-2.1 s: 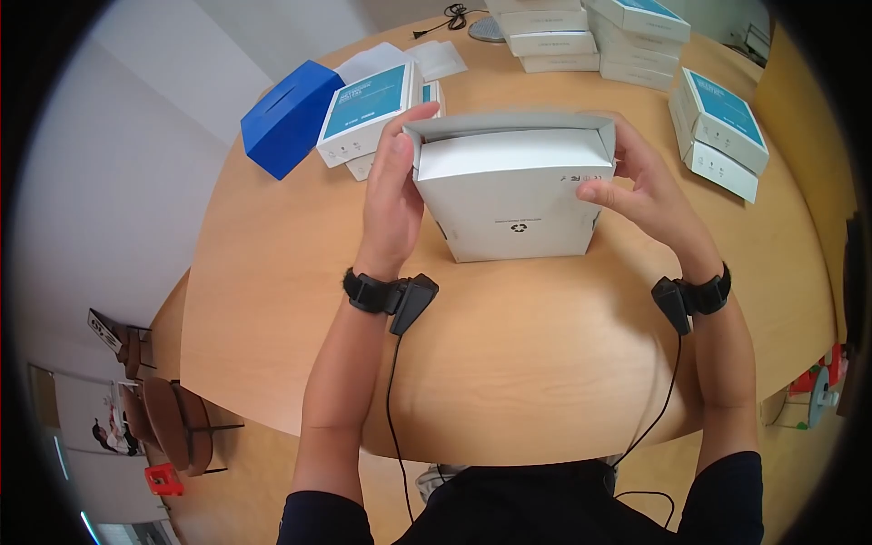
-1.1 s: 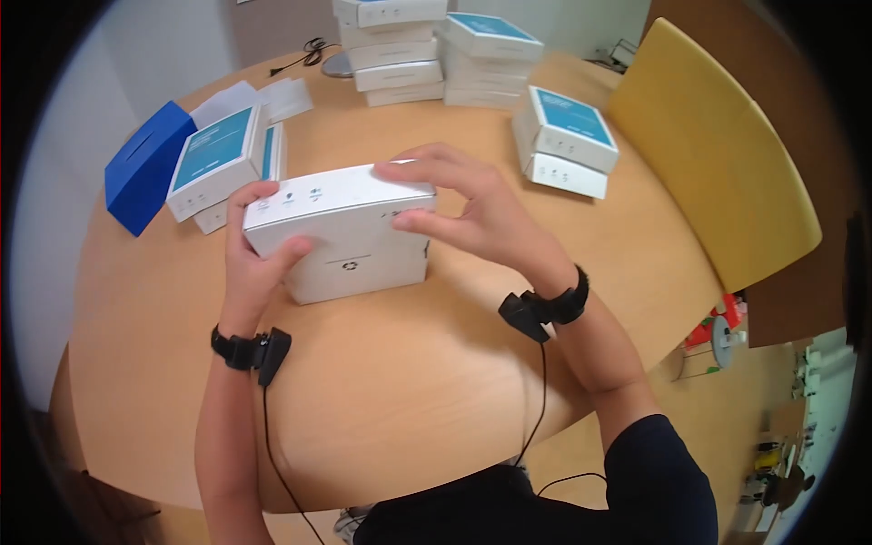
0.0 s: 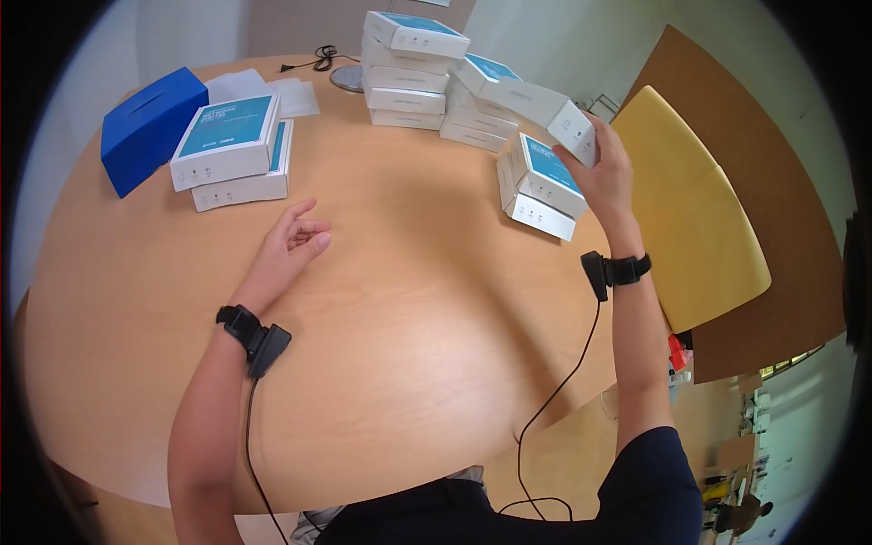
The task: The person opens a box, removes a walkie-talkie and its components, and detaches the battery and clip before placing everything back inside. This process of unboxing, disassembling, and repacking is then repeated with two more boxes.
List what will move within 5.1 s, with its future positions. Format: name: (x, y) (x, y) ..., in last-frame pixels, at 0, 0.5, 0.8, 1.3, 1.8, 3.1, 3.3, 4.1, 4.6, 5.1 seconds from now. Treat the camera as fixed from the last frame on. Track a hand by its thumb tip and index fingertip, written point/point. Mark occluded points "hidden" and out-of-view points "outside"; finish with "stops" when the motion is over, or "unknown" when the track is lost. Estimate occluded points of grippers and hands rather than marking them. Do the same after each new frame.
white and teal cardboard box: (548, 117) (550, 151) (550, 154) stops
white and teal cardboard box: (226, 140) (226, 140) (226, 140) (226, 140) (226, 140) (321, 145) (373, 192) (383, 214) stops
left hand: (325, 236)/(313, 202) (325, 238)/(315, 205) (326, 238)/(316, 205) (328, 238)/(324, 214) (243, 179)/(255, 177) (265, 145)/(270, 150) (322, 189)/(326, 194) (345, 281)/(354, 207) (343, 274)/(365, 222) (343, 278)/(379, 225)
right hand: (556, 150)/(577, 117) (547, 178)/(558, 147) (535, 178)/(553, 151) (485, 159)/(491, 162) (434, 184)/(435, 215) (459, 175)/(434, 183) (457, 177)/(435, 172) (438, 182)/(426, 173) stops

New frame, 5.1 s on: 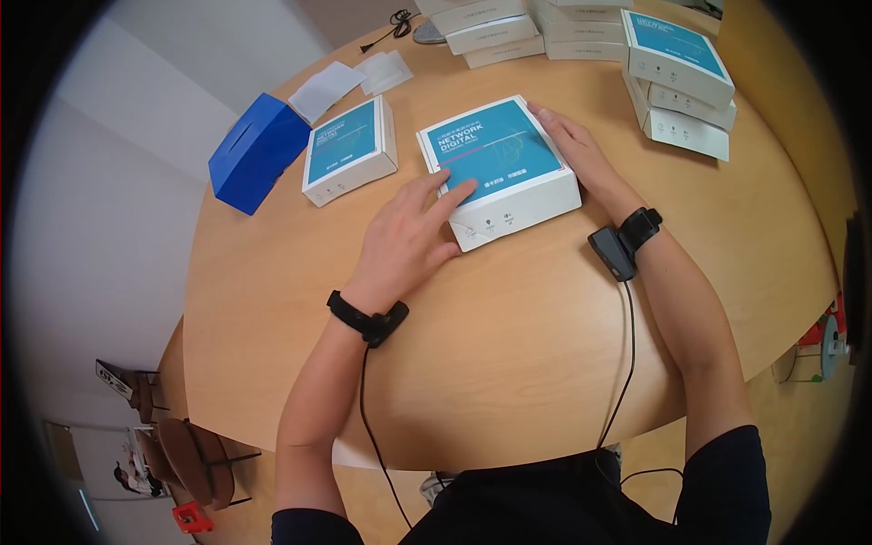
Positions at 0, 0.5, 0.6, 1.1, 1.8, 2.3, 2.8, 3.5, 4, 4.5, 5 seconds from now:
white and teal cardboard box: (499, 169) (500, 169) (498, 166) (497, 182) (483, 195) (486, 195) (486, 193) (472, 195) stops
black USB power adapter: hidden hidden hidden (468, 227) (468, 227) (468, 227) (468, 227) (458, 225) (387, 232) (403, 245) (403, 245)
left hand: (454, 246)/(473, 185) (454, 241)/(465, 192) (454, 232)/(462, 197) (415, 173)/(417, 172) (395, 135)/(359, 102) (424, 185)/(398, 145) (413, 182)/(395, 146) (404, 178)/(396, 147) (361, 177)/(389, 164) (360, 177)/(391, 168) (367, 177)/(396, 170)
right hand: (543, 112)/(528, 109) (547, 109)/(528, 111) (549, 107)/(527, 110) (559, 104)/(535, 116) (541, 116)/(526, 124) (522, 139)/(514, 128) (523, 130)/(512, 126) (452, 240)/(438, 221) (375, 252)/(363, 233) (385, 212)/(381, 200) (444, 186)/(443, 178)

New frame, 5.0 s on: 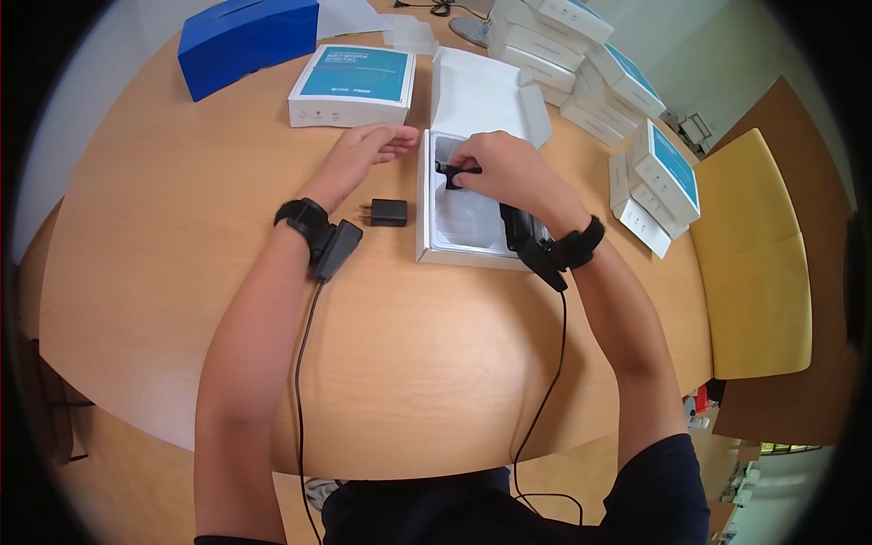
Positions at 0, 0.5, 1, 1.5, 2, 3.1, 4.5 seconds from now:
coiled black USB cable: (458, 173) (496, 120) (554, 174) hidden hidden hidden (563, 195)
black lanyard strap: hidden (469, 178) (469, 178) (469, 178) (465, 152) hidden (562, 198)
right hand: (462, 175)/(460, 167) (505, 119)/(499, 113) (559, 175)/(559, 172) (504, 167)/(502, 167) (493, 153)/(491, 167) (506, 161)/(501, 170) (580, 147)/(564, 159)

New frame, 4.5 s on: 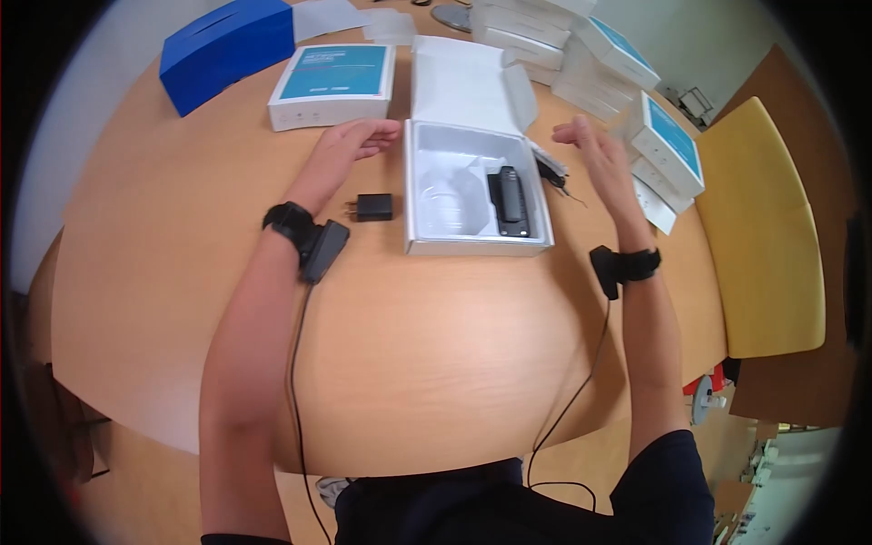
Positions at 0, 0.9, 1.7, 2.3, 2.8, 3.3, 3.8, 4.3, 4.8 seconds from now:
coiled black USB cable: (552, 176) (552, 176) (552, 176) (552, 176) (552, 176) (552, 176) (553, 173) (559, 143) (482, 129)
black lanyard strap: (556, 177) (556, 177) (557, 175) (559, 173) (574, 108) (457, 145) stops
small accessory in a clear plastic sleeve: (548, 159) (541, 155) (469, 134) (460, 158) stops
right hand: (569, 123)/(555, 137) (556, 162)/(558, 161) (507, 142)/(505, 136) (550, 171)/(552, 165) (581, 137)/(581, 136) (507, 139)/(502, 133) (549, 169)/(551, 160) (565, 157)/(565, 150) (501, 138)/(496, 127)

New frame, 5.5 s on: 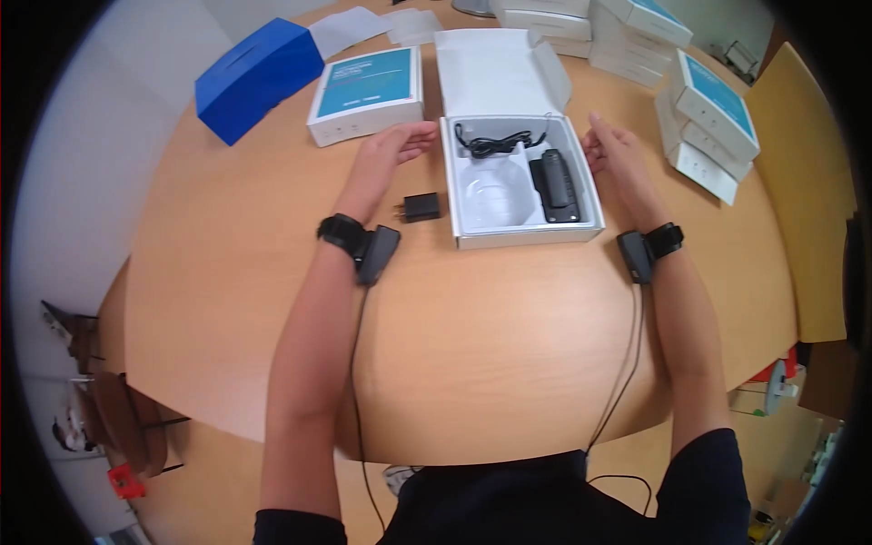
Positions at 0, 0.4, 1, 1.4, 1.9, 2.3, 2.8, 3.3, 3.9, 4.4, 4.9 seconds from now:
black USB power adapter: (421, 207) (424, 209) (411, 168) (414, 153) (420, 140) (394, 159) (401, 176) (422, 161) (502, 210) stops
left hand: (405, 125)/(432, 127) (435, 187)/(439, 168) (424, 177)/(416, 148) (413, 148)/(429, 135) (434, 152)/(422, 123) (417, 168)/(402, 142) (419, 190)/(400, 171) (449, 174)/(437, 148) (502, 202)/(515, 185) (506, 204)/(506, 199) (516, 194)/(510, 178)
right hand: (594, 112)/(586, 144) (593, 115)/(588, 151) (591, 115)/(587, 153) (591, 115)/(587, 153) (589, 117)/(585, 153) (590, 118)/(586, 153) (589, 118)/(586, 152) (591, 117)/(584, 153) (591, 117)/(584, 153) (580, 119)/(580, 140) (554, 153)/(560, 155)

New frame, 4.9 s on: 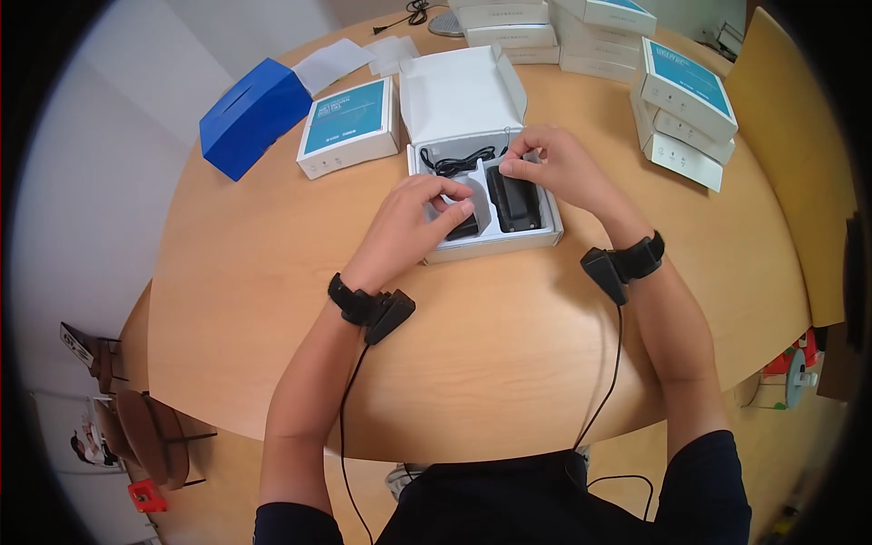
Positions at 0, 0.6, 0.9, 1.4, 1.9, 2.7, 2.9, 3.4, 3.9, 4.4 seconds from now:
black walkie-talkie: (514, 198) (451, 119) (416, 100) (396, 97) (378, 113) (376, 113) (379, 112) (430, 85) (328, 66) (362, 52)
black battery with belt clip: (516, 200) (454, 123) (416, 105) (397, 102) (372, 121) (374, 123) (378, 117) (444, 76) (472, 27) (427, 88)
left hand: (468, 210)/(465, 195) (435, 83)/(450, 80) (377, 66)/(415, 69) (345, 65)/(395, 66) (296, 82)/(370, 77) (314, 77)/(368, 76) (314, 80)/(372, 79) (373, 70)/(431, 54) (267, 78)/(316, 39) (292, 67)/(367, 20)
right hand: (505, 166)/(514, 166) (491, 63)/(482, 69) (446, 114)/(447, 96) (431, 128)/(429, 107) (426, 156)/(414, 115) (434, 150)/(421, 123) (423, 145)/(423, 100) (447, 125)/(455, 69) (496, 60)/(490, 31) (436, 136)/(436, 58)

